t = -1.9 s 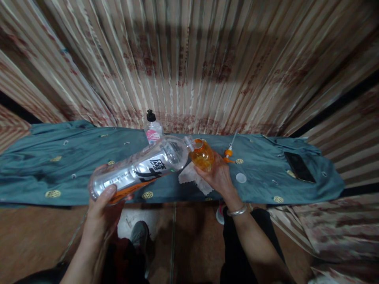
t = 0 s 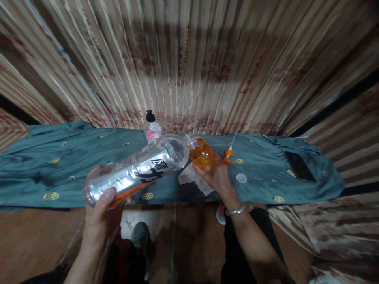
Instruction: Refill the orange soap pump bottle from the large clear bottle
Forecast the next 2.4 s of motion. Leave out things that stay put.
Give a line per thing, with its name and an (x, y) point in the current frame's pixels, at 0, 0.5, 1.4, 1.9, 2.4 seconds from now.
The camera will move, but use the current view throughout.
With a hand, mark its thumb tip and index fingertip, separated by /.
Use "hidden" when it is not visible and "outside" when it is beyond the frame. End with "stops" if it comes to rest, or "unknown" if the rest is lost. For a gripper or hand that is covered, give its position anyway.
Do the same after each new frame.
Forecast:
large clear bottle with silver label: (139, 171) (145, 167) (147, 166) (145, 167) (144, 169)
left hand: (121, 185)/(103, 167) (130, 182)/(109, 162) (142, 188)/(110, 159) (139, 189)/(105, 161) (138, 187)/(116, 164)

